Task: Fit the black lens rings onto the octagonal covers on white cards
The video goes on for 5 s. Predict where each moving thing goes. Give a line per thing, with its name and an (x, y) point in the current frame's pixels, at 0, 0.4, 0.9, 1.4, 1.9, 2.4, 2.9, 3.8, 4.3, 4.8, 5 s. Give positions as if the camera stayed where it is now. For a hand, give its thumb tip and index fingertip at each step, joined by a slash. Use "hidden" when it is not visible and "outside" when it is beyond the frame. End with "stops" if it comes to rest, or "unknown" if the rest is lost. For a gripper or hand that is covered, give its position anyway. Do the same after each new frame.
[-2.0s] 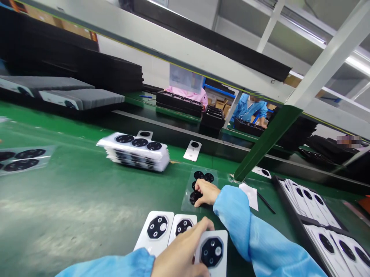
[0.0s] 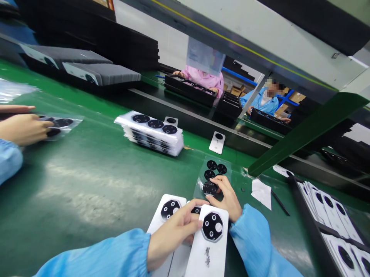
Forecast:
white card with octagonal cover: (209, 246) (209, 245) (201, 236) (171, 238) (169, 238) (169, 239) (182, 245) (182, 246) (181, 249) stops
black lens ring: (210, 189) (227, 185) (229, 195) (215, 202) (208, 202) (207, 204) (184, 224) (185, 224) (185, 226) (180, 227) (179, 227)
left hand: (209, 220)/(209, 208) (208, 220)/(208, 206) (199, 211)/(196, 200) (167, 214)/(169, 202) (165, 213)/(167, 202) (167, 213)/(170, 203) (183, 221)/(185, 208) (182, 220)/(186, 207) (183, 219)/(185, 210) (184, 219)/(181, 208) (183, 219)/(181, 208)
right hand: (211, 195)/(209, 181) (226, 191)/(226, 178) (229, 202)/(228, 188) (218, 207)/(218, 193) (213, 208)/(213, 193) (212, 210)/(213, 196) (198, 234)/(189, 214) (197, 233)/(189, 215) (198, 233)/(187, 216) (189, 237)/(187, 219) (189, 238)/(192, 218)

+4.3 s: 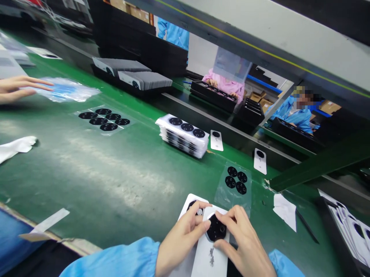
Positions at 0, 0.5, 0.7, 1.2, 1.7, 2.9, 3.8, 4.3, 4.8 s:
white card with octagonal cover: (212, 249) (209, 253) (209, 253) (206, 253) (210, 255) (224, 264) outside (239, 264) hidden
black lens ring: (216, 228) (214, 230) (213, 229) (211, 230) (216, 230) (233, 244) (256, 265) (241, 234) (221, 199)
left hand: (215, 221)/(212, 212) (215, 221)/(208, 209) (214, 220)/(207, 209) (214, 215)/(208, 208) (219, 231)/(210, 206) (221, 226)/(221, 212) (236, 218)/(223, 222) (225, 196)/(214, 207) (210, 181)/(206, 189)
right hand: (223, 238)/(214, 218) (214, 240)/(214, 221) (216, 241)/(219, 221) (235, 228)/(233, 215) (227, 227)/(225, 237) (228, 226)/(225, 232) (241, 224)/(236, 241) (230, 244)/(226, 243) (241, 222)/(236, 216)

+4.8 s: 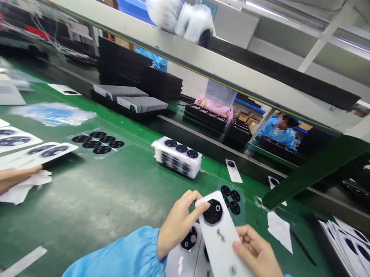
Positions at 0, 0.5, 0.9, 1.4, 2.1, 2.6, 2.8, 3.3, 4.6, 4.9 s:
white card with octagonal cover: (221, 237) (208, 150) (196, 149) (198, 154) stops
white card with octagonal cover: (183, 255) (183, 255) (186, 237) (201, 251) (185, 237) (176, 237) (174, 236) (174, 235) (160, 222) (161, 223)
black lens ring: (212, 212) (209, 144) (196, 143) (198, 150) stops
left hand: (205, 202)/(201, 210) (182, 269)/(194, 216) outside/(190, 231) (200, 266)/(208, 224) (187, 240)/(187, 216) (183, 239)/(183, 216) (182, 239)/(182, 215) (181, 236)/(181, 214) (168, 224)/(161, 210) (169, 226)/(162, 211)
right hand: (235, 243)/(231, 238) (212, 151)/(212, 152) (201, 151)/(201, 151) (226, 204)/(225, 197) (225, 209)/(227, 198) (226, 208)/(226, 199) stops

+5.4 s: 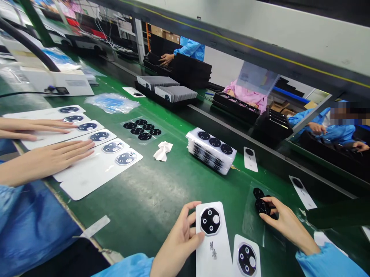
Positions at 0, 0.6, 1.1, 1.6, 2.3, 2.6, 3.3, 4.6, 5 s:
white card with octagonal cover: (213, 243) (229, 265) (230, 268) (231, 269) (230, 268) (226, 268) (221, 268) (222, 268) (226, 267)
black lens ring: (263, 207) (241, 244) (236, 244) (235, 243) (235, 242) stops
left hand: (209, 230)/(202, 207) (231, 246)/(229, 218) (230, 249)/(230, 221) (234, 248)/(231, 221) (234, 246)/(230, 222) (229, 230)/(227, 225) (227, 230)/(226, 226) (226, 225)/(227, 222) (238, 262)/(224, 218)
right hand: (263, 213)/(262, 202) (249, 256)/(241, 232) (243, 257)/(234, 231) (243, 258)/(234, 233) (244, 258)/(232, 238) (242, 256)/(232, 245) (238, 255)/(229, 241) (245, 236)/(241, 248) (246, 235)/(244, 249)

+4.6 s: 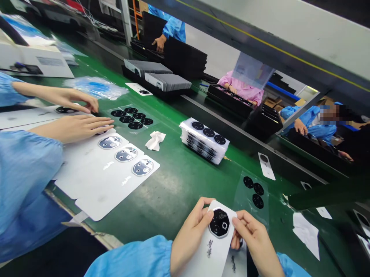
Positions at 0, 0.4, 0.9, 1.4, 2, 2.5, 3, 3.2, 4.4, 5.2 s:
white card with octagonal cover: (212, 243) (215, 243) (214, 242) (214, 241) (219, 244) (220, 241) (226, 241) (228, 245) (278, 177) (245, 144)
white card with octagonal cover: (235, 260) (235, 260) (235, 260) (235, 260) (235, 260) (235, 260) (235, 260) (235, 260) (235, 260) (235, 239)
black lens ring: (219, 222) (223, 222) (222, 220) (223, 220) (229, 228) (229, 232) (232, 223) (232, 231) (279, 157) (260, 145)
left hand: (216, 207)/(217, 205) (226, 237)/(215, 202) (227, 234)/(216, 203) (223, 224)/(218, 202) (231, 212)/(218, 218) (233, 207)/(216, 215) (227, 202)/(221, 209) (231, 208)/(228, 209) (236, 202)/(234, 197) (223, 243)/(235, 202)
right hand: (233, 216)/(229, 227) (234, 216)/(232, 227) (233, 214)/(233, 227) (234, 212)/(233, 225) (232, 213)/(239, 227) (235, 208)/(234, 228) (234, 232)/(231, 236) (236, 233)/(233, 239) (285, 185)/(284, 181) (248, 150)/(247, 148)

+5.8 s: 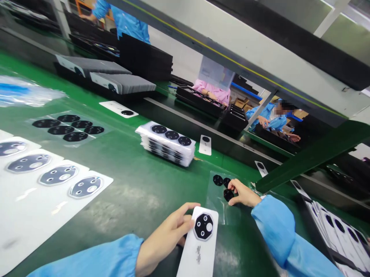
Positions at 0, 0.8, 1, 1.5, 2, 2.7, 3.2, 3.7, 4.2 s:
white card with octagonal cover: (199, 246) (196, 243) (195, 242) (195, 243) (195, 243) (193, 244) stops
black lens ring: (229, 195) (229, 195) (229, 195) (229, 195) (232, 194) (203, 221) (200, 222) stops
right hand: (231, 204)/(229, 191) (231, 204)/(230, 190) (231, 203)/(230, 192) (231, 202)/(231, 192) (233, 201)/(233, 190) (213, 233)/(208, 218) (208, 236)/(202, 219) (207, 235)/(203, 220) (209, 234)/(206, 219)

